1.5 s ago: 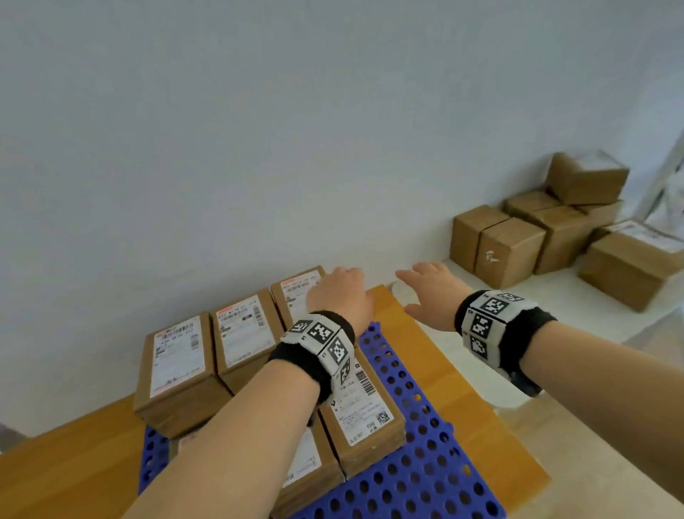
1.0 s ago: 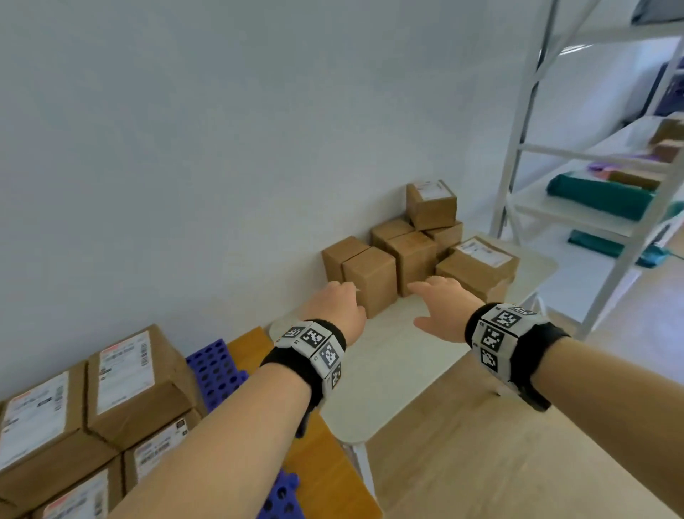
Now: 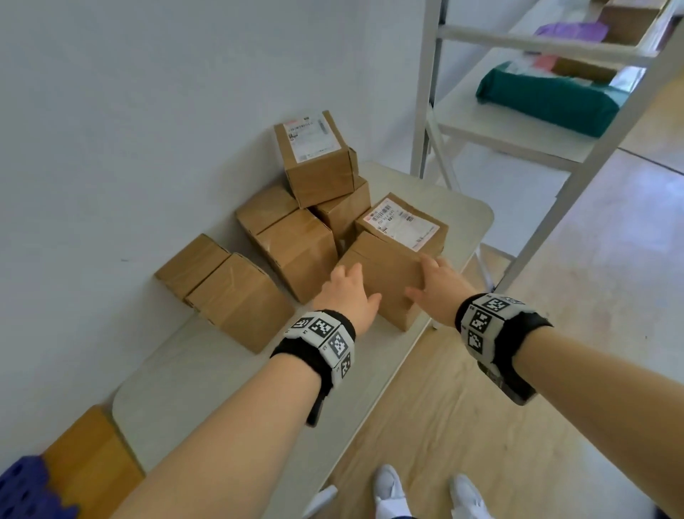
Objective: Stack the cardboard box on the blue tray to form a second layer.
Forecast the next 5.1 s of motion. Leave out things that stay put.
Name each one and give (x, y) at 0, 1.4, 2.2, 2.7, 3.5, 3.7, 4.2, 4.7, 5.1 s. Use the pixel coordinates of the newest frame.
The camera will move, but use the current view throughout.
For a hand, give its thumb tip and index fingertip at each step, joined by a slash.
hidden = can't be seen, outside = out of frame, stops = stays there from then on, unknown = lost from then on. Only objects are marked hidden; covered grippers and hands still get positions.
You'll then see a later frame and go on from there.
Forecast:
cardboard box with blue-marked white label: (382, 278) (312, 383) outside hidden hidden hidden hidden hidden hidden
left hand: (378, 291)/(357, 263) (306, 431)/(270, 392) unknown
right hand: (402, 288)/(416, 262) (352, 408)/(330, 355) outside unknown

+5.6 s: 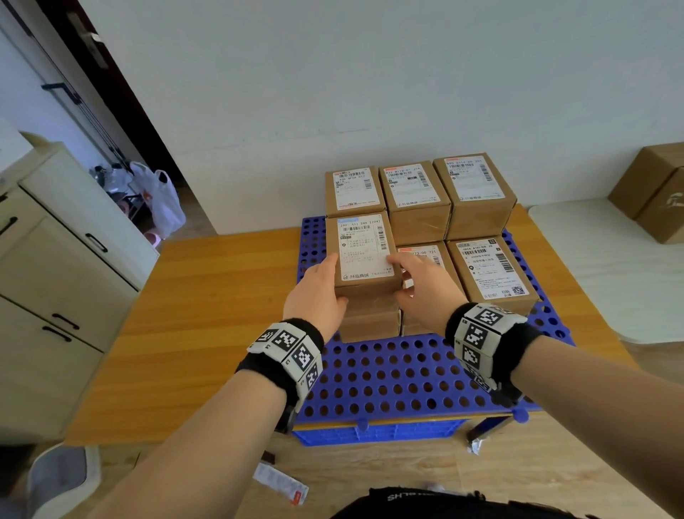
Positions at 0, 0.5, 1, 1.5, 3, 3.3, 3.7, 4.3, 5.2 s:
cardboard box with red-marked white label: (666, 209) (666, 209) (666, 209) (666, 209) (666, 209) (666, 209) (667, 213) (638, 238) (609, 248)
left hand: (344, 292)/(334, 246) (351, 294)/(335, 248) (349, 292)/(337, 251) (360, 287)/(342, 244) outside outside outside outside (678, 264)/outside
right hand: (398, 291)/(387, 256) (395, 291)/(387, 252) (399, 289)/(385, 254) (399, 292)/(392, 250) outside outside outside outside outside

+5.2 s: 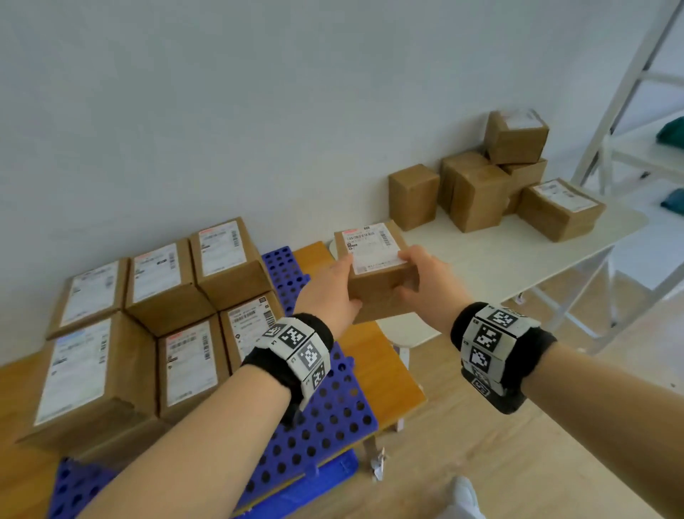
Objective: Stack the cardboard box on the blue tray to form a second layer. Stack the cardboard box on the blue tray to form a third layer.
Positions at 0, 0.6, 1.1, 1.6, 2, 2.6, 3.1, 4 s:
cardboard box with red-marked white label: (376, 269) (275, 330) (235, 338) (223, 329) (223, 322) (219, 324) (219, 324) (224, 322)
left hand: (360, 295)/(359, 255) (247, 385)/(237, 342) (151, 377)/(156, 352) (94, 387)/(95, 356) stops
right hand: (398, 284)/(398, 253) (291, 371)/(285, 336) (220, 380)/(217, 338) (190, 375)/(190, 337) (187, 368)/(188, 333) (157, 377)/(154, 347) (153, 376)/(153, 351) (162, 377)/(162, 355)

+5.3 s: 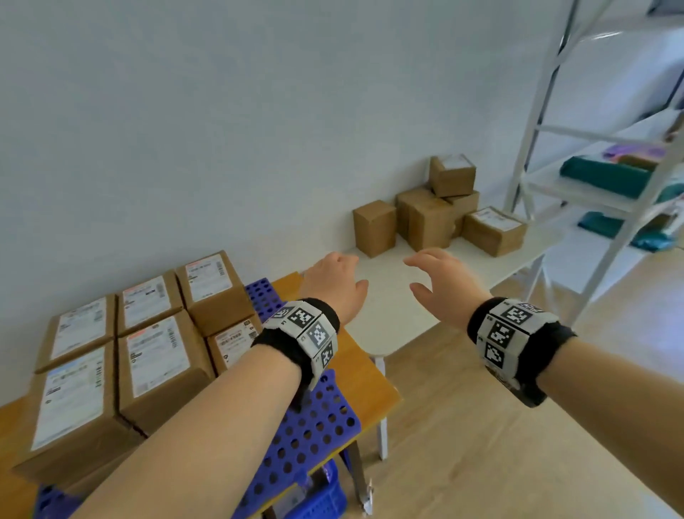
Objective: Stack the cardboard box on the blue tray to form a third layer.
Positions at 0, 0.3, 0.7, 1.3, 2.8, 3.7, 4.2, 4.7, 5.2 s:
cardboard box with white shipping label: (375, 227) (375, 227) (375, 227) (375, 225) (332, 283) (253, 339) (247, 331) stops
left hand: (364, 275)/(355, 256) (395, 237)/(388, 223) (391, 211)/(384, 205) (377, 217)/(366, 213) (320, 301)/(308, 276) (230, 348)/(219, 331) (181, 365)/(176, 342) (181, 364)/(179, 346) (179, 364)/(178, 348)
right hand: (411, 280)/(403, 256) (433, 248)/(426, 229) (427, 213)/(420, 200) (391, 208)/(389, 200) (345, 299)/(350, 269) (272, 350)/(271, 322) (255, 344)/(254, 310) (232, 349)/(241, 313) (226, 349)/(236, 322)

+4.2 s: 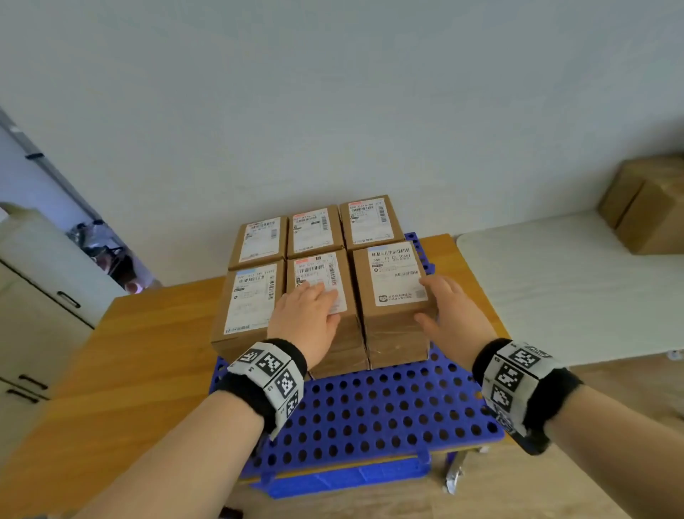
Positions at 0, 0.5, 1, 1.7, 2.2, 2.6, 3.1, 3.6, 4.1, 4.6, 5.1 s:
cardboard box with white shipping label: (393, 288) (390, 286) (389, 284) (389, 283) (389, 282) (389, 282) (389, 283) (385, 275) stops
left hand: (338, 307)/(335, 282) (339, 306)/(337, 286) (338, 306)/(337, 289) (337, 308)/(337, 288) (338, 308)/(337, 289) (338, 308)/(336, 292) (341, 308)/(336, 292) (442, 301)/(445, 275) outside outside outside
right hand: (414, 311)/(418, 274) (390, 309)/(403, 272) (382, 306)/(394, 279) (375, 313)/(377, 280) (376, 315)/(374, 281) (376, 317)/(374, 281) (379, 318)/(381, 275) (474, 324)/(490, 277) outside outside outside

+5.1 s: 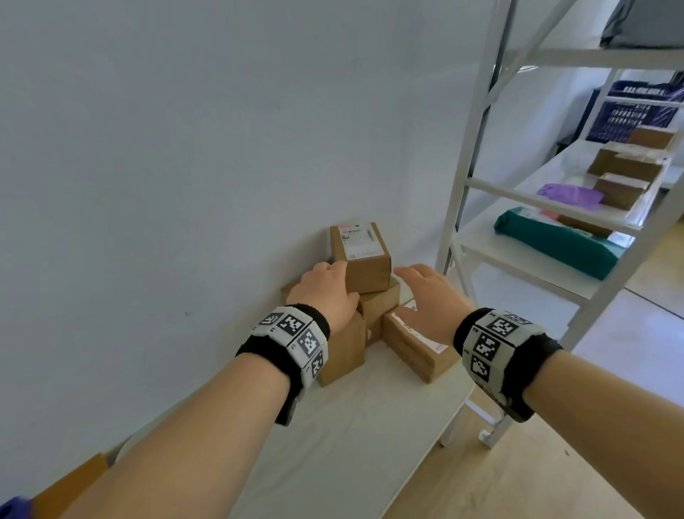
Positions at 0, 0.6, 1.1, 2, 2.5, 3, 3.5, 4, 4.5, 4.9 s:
cardboard box with red-marked white label: (360, 256) (358, 258) (345, 256) outside outside hidden hidden hidden hidden hidden
left hand: (356, 290)/(346, 268) (356, 271)/(342, 244) (338, 272)/(329, 244) outside unknown
right hand: (399, 301)/(393, 263) (381, 270)/(374, 237) (366, 275)/(361, 235) outside unknown

